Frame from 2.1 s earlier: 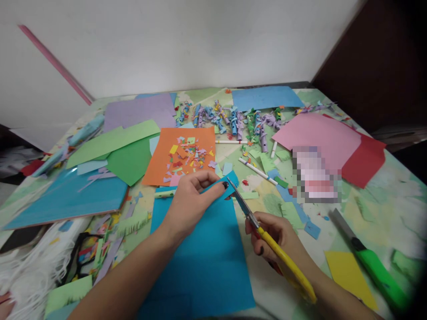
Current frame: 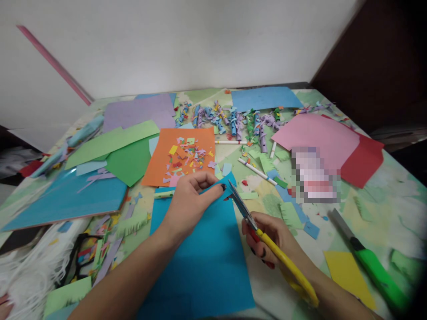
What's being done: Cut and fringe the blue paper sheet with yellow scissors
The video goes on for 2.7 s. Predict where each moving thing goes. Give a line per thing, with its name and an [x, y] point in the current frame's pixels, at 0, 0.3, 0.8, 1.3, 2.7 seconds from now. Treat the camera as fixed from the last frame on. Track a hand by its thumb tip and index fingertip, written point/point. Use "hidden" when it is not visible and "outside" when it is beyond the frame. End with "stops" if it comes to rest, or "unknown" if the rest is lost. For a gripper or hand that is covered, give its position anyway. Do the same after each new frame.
right hand: [251, 252]/[249, 240] [248, 255]/[250, 241] [241, 253]/[250, 240] [244, 252]/[251, 240] [246, 251]/[250, 241]

